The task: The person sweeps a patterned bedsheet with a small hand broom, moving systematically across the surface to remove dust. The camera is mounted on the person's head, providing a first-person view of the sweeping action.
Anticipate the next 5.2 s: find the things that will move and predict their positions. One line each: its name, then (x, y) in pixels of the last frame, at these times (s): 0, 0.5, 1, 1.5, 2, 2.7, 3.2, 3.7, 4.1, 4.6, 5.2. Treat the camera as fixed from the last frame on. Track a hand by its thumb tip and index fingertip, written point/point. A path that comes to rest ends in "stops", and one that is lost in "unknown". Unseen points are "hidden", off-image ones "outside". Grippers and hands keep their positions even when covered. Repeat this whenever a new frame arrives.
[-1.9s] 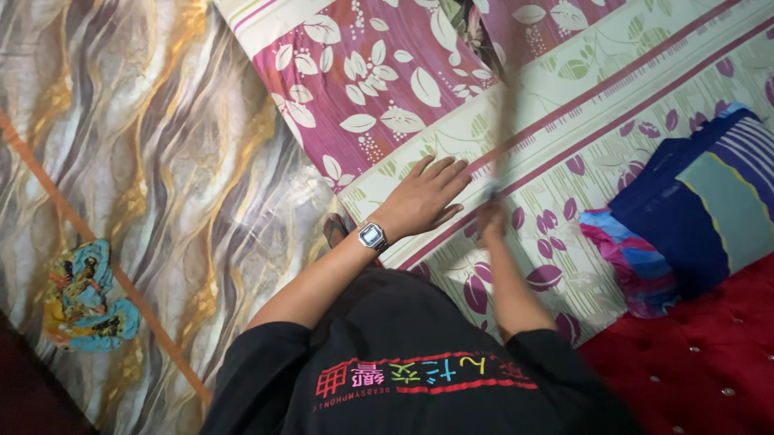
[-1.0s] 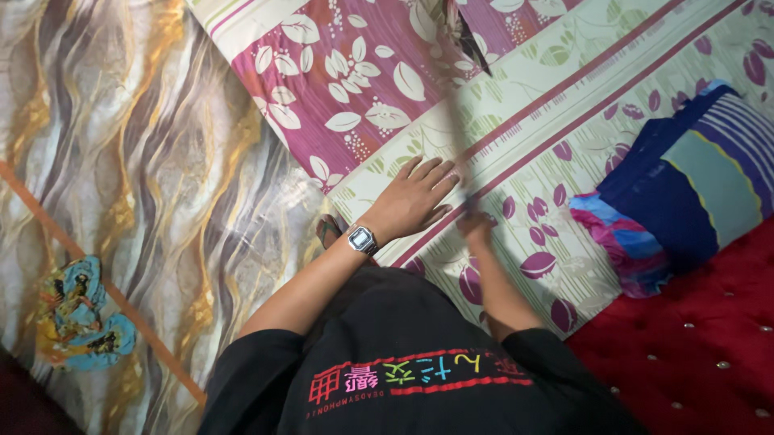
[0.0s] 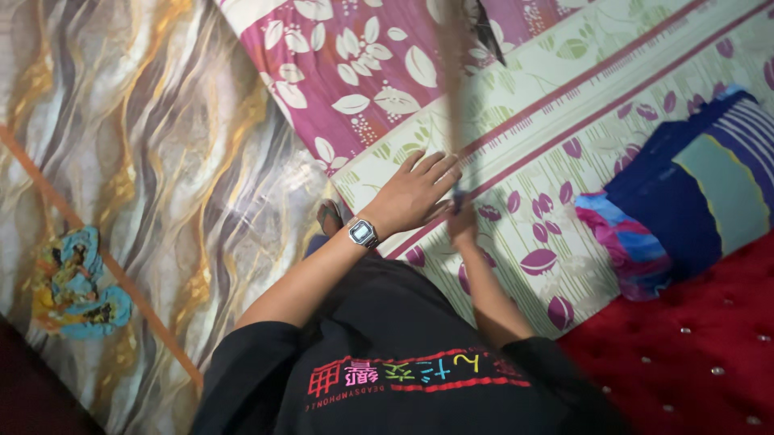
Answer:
small brown stick hand broom: (455, 109) (518, 132) (477, 84) (492, 53) (496, 50) (333, 126) (590, 101) (307, 143) (575, 101) (320, 137) (546, 128)
left hand: (448, 204)/(456, 173) (446, 198)/(453, 167) (446, 188)/(451, 152) (450, 187)/(451, 155) (464, 183)/(468, 153) (458, 181)/(465, 149) (447, 184)/(453, 150) (448, 183)/(458, 149) (452, 187)/(467, 156) (458, 188)/(473, 157) (454, 204)/(463, 171)
right hand: (450, 204)/(457, 194) (467, 203)/(476, 199) (450, 172)/(459, 165) (462, 154)/(470, 147) (467, 145)/(477, 137) (411, 193)/(414, 173) (475, 150)/(493, 134) (403, 195)/(396, 170) (485, 154)/(501, 142) (407, 202)/(404, 179) (490, 159)/(490, 161)

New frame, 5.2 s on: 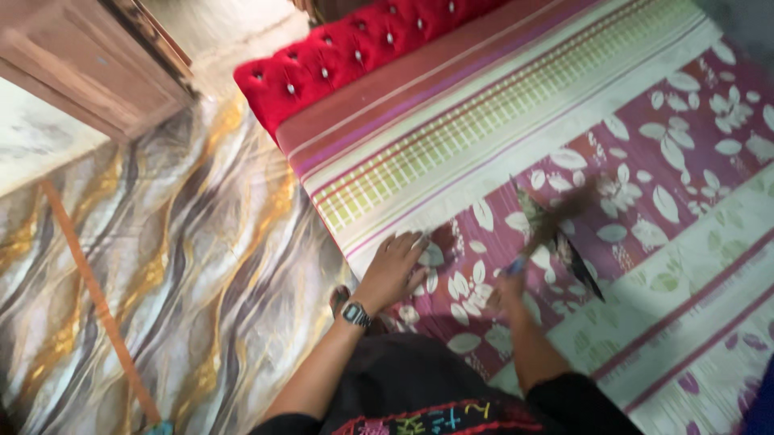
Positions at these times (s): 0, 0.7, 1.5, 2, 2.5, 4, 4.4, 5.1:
small brown stick hand broom: (542, 236) (559, 209) (482, 222) (428, 265) (534, 194) (291, 252) (505, 119) (406, 158)
left hand: (426, 274)/(427, 242) (448, 316)/(449, 285) (475, 349)/(476, 318) (433, 331)/(429, 305) (405, 293)/(402, 266) (336, 198)/(332, 171) (352, 185)/(345, 159) (365, 178)/(361, 151)
right hand: (498, 270)/(501, 273) (522, 269)/(534, 265) (511, 300)/(515, 293) (514, 279)/(526, 272) (499, 253)/(511, 245) (380, 237)/(385, 220) (464, 175)/(472, 170) (427, 204)/(439, 195)

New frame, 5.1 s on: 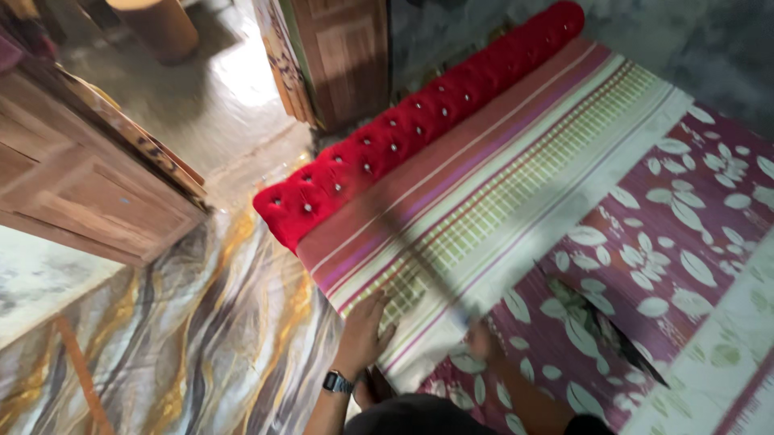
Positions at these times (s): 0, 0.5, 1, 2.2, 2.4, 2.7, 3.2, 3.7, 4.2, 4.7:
small brown stick hand broom: (428, 272) (416, 300) (493, 234) (366, 232) (295, 306) (371, 187) (309, 281) (423, 175) (327, 262) (390, 250)
left hand: (393, 325)/(386, 298) (390, 325)/(385, 298) (384, 324)/(378, 299) (350, 315)/(339, 288) (345, 311)/(332, 286) (345, 312)/(332, 287) (346, 308)/(334, 281) (350, 309)/(339, 284) (355, 305)/(345, 278) (371, 307)/(363, 280)
right hand: (456, 318)/(466, 306) (444, 351)/(446, 338) (482, 296)/(488, 287) (398, 287)/(393, 262) (381, 329)/(357, 303) (400, 241)/(397, 220) (387, 320)/(363, 292) (422, 228)/(423, 213) (407, 305)/(390, 278) (423, 314)/(421, 295)

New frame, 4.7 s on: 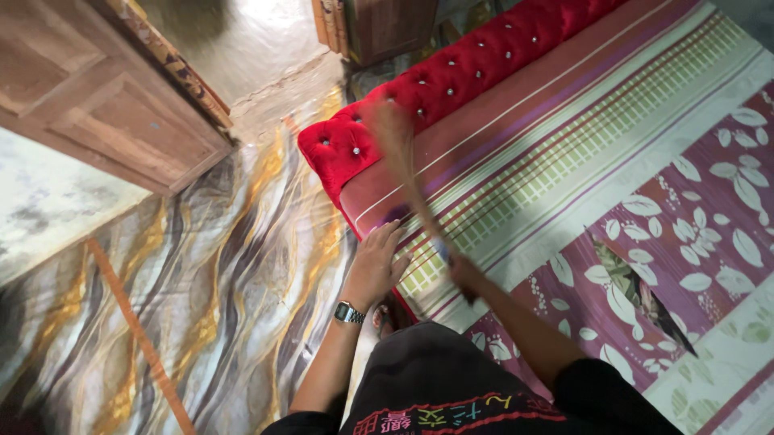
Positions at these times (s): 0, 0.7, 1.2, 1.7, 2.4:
small brown stick hand broom: (418, 203) (587, 199) (396, 283) (587, 245) (588, 226)
left hand: (410, 257)/(403, 229) (459, 276)/(458, 248) (500, 273)/(505, 244) (515, 275)/(522, 244) (514, 275)/(524, 245)
right hand: (449, 268)/(447, 249) (536, 253)/(548, 243) (477, 329)/(466, 309) (528, 286)/(535, 274) (546, 279)/(556, 265)

